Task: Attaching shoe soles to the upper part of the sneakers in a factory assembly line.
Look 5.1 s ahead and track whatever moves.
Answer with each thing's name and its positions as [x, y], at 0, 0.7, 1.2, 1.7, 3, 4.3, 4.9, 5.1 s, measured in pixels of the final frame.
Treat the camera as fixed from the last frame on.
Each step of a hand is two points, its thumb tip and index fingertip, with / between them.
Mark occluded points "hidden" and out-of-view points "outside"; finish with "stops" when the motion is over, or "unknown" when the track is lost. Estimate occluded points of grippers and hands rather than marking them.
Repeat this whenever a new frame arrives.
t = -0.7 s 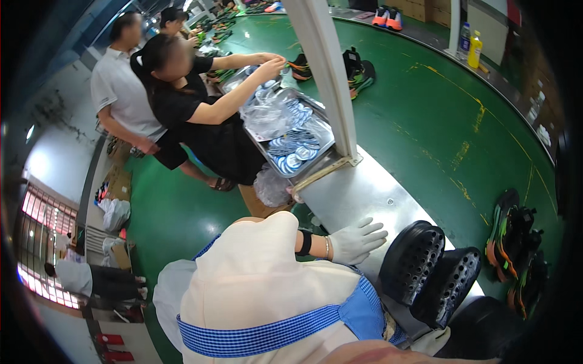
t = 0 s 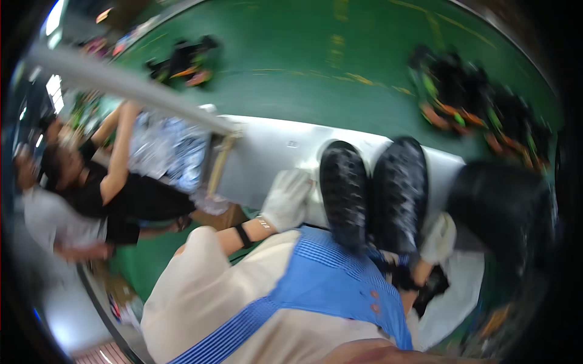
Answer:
black sneaker with orange and green sole: [435, 91] [435, 91] [435, 91] [435, 91] [426, 77] [408, 80] [383, 74] [383, 75]
black perforated shoe insert: hidden [543, 243] [543, 243] [543, 243] [543, 243] [535, 167] [470, 99] [463, 92]
left hand: [305, 198]/[311, 185] [305, 204]/[311, 184] [305, 145]/[319, 132] [334, 150]/[350, 148] [431, 125]/[421, 112] [431, 132]/[426, 120] [467, 55]/[479, 77] [467, 58]/[470, 66]
right hand: [442, 219]/[444, 216] [438, 224]/[440, 221] [432, 220]/[432, 216] [407, 227]/[418, 208] [503, 294]/[514, 280] [542, 223]/[553, 194] [510, 132]/[506, 103] [503, 123]/[502, 94]

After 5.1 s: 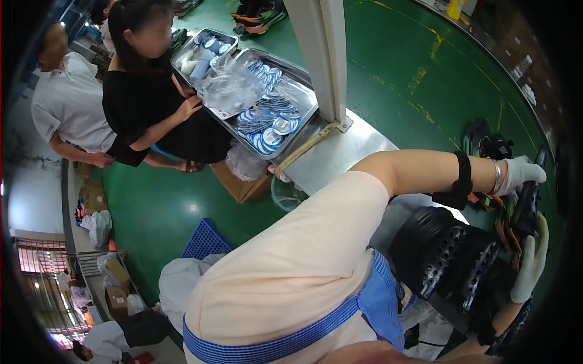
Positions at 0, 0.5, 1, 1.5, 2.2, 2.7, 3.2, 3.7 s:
black sneaker with orange and green sole: [478, 146] [481, 145] [482, 152] [477, 150] [467, 142] [465, 139] stops
black perforated shoe insert: [528, 202] [530, 196] [514, 199] [492, 172] hidden hidden hidden hidden
left hand: [540, 178]/[535, 181] [540, 173]/[530, 162] [476, 198]/[474, 182] [468, 202]/[466, 189] [462, 202]/[457, 188] [463, 199]/[459, 187] [459, 197]/[452, 184] [453, 184]/[447, 167]
right hand: [533, 236]/[542, 215] [529, 216]/[533, 208] [518, 214]/[521, 218] [498, 176]/[505, 183] [473, 164]/[478, 167] [471, 153]/[474, 155] [469, 146]/[471, 148] unknown

